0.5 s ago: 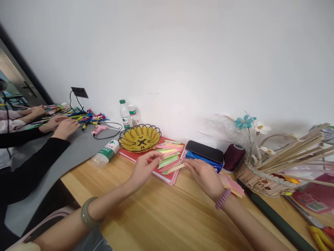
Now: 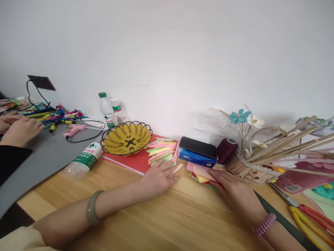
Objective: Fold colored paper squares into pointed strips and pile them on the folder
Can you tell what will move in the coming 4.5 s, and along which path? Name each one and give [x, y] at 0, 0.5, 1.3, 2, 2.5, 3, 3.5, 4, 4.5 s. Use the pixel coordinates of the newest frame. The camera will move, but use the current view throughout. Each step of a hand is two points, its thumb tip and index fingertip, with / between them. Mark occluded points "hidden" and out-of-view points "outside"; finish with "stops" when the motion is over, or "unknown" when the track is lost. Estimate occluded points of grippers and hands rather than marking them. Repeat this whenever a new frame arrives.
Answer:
folded peach paper strip: [177, 168] [174, 160] hidden hidden hidden hidden hidden hidden hidden
peach paper sheet: hidden [203, 177] [205, 212] [202, 208] [202, 208] [203, 210] [204, 210] [201, 205] [201, 205]
left hand: [175, 179]/[177, 177] [170, 169]/[172, 167] [202, 241]/[199, 218] [195, 214]/[191, 215] [185, 204]/[189, 204] [185, 208]/[187, 210] [188, 209]/[188, 209] [189, 207]/[192, 211] [181, 201]/[184, 200]
right hand: [213, 181]/[208, 172] [215, 185]/[207, 179] [224, 226]/[208, 217] [220, 218]/[216, 220] [220, 211]/[217, 206] [218, 211]/[215, 205] [219, 212]/[215, 207] [218, 215]/[214, 218] [216, 205]/[218, 217]

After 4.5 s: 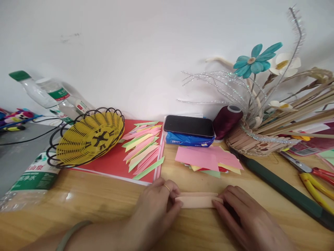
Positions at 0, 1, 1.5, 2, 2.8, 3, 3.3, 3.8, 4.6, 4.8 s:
peach paper sheet: [198, 200] [198, 199] [197, 199] [197, 199] [201, 200] [202, 201] [200, 198] [199, 198] [197, 200] [199, 207]
left hand: [174, 199]/[177, 198] [173, 192]/[176, 195] [173, 190]/[176, 195] [172, 189]/[176, 194] [192, 204]/[197, 201] [193, 205]/[198, 203] [191, 208]/[199, 202] [183, 203]/[191, 194] [180, 200]/[182, 203] [189, 202]/[186, 202]
right hand: [217, 200]/[220, 211] [213, 196]/[219, 206] [215, 195]/[220, 204] [214, 195]/[220, 205] [215, 196]/[221, 204] [226, 199]/[225, 201] [228, 242]/[201, 213] [227, 232]/[198, 207] [213, 214]/[204, 205] [216, 206]/[210, 207]

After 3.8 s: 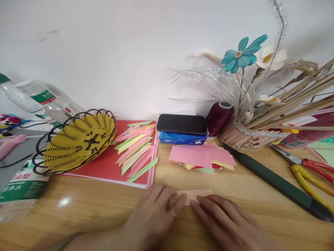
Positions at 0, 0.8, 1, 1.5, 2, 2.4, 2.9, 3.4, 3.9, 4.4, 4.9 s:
peach paper sheet: [193, 196] [191, 198] [193, 206] [194, 206] [196, 201] [198, 196] [199, 201] [199, 198] [199, 195] [198, 195] [199, 198]
left hand: [177, 202]/[186, 193] [175, 200]/[176, 202] [183, 201]/[181, 201] [183, 200]/[180, 204] [175, 193]/[176, 199] [173, 199]/[175, 202] [181, 209]/[188, 213] [185, 207]/[197, 209] [182, 211]/[202, 206] [186, 224]/[198, 210] [185, 229]/[194, 218]
right hand: [221, 228]/[192, 205] [207, 212]/[198, 203] [209, 204]/[204, 205] [207, 200]/[206, 207] [212, 197]/[209, 195] [217, 187]/[216, 187] [213, 183]/[210, 178] [213, 182]/[206, 175] [226, 211]/[205, 195] [233, 218]/[209, 197] [237, 211]/[213, 193]

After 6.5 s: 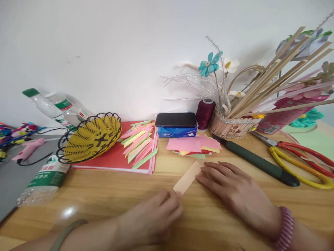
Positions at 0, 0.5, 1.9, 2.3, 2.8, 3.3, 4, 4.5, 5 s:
peach paper sheet: [187, 178] [188, 178] [190, 186] [195, 191] [198, 178] [189, 176] stops
left hand: [176, 216]/[180, 202] [176, 198]/[188, 188] [185, 191]/[191, 184] [192, 177]/[191, 183] [190, 194]/[191, 192] [171, 197]/[180, 187] [172, 202]/[180, 193] [172, 200]/[181, 193] [173, 200]/[183, 192]
right hand: [211, 185]/[197, 177] [211, 187]/[197, 179] [206, 180]/[199, 172] [213, 188]/[195, 180] [205, 192]/[196, 188] [195, 193]/[188, 194] [191, 187]/[193, 194] [188, 188]/[192, 195] [188, 186]/[193, 194]

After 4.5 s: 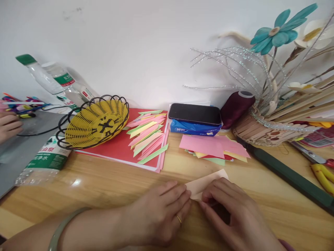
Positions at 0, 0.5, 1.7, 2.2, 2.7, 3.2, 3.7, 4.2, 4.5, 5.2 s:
peach paper sheet: [206, 185] [205, 185] [206, 184] [205, 192] [218, 231] [222, 226] stops
left hand: [184, 213]/[193, 204] [184, 212]/[196, 202] [188, 209]/[196, 200] [189, 204]/[187, 199] [208, 200]/[204, 194] [210, 197]/[207, 195] [209, 196]/[211, 193] [209, 197]/[204, 195] [211, 198]/[204, 195] [211, 199]/[206, 194]
right hand: [204, 200]/[207, 208] [203, 197]/[208, 207] [204, 196]/[208, 207] [219, 203]/[210, 199] [241, 229]/[229, 228] [228, 197]/[227, 200] [237, 215]/[217, 201] [241, 222]/[215, 200] [243, 227]/[213, 206] [229, 205]/[212, 195]

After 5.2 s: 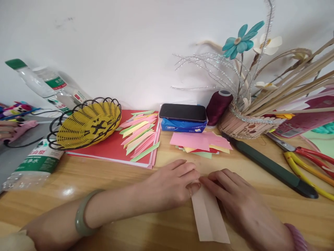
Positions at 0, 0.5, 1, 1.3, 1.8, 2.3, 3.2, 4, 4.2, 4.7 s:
left hand: [199, 187]/[195, 185] [196, 187]/[195, 184] [196, 182]/[192, 186] [199, 184]/[195, 187] [199, 186]/[194, 193] [200, 187]/[197, 186] [200, 186]/[196, 189] [197, 197]/[198, 194] stops
right hand: [213, 191]/[200, 184] [210, 188]/[202, 181] [214, 192]/[203, 185] [218, 199]/[203, 186] [220, 200]/[204, 187] [220, 198]/[203, 187] [222, 200]/[203, 187] [215, 196]/[202, 188] stops

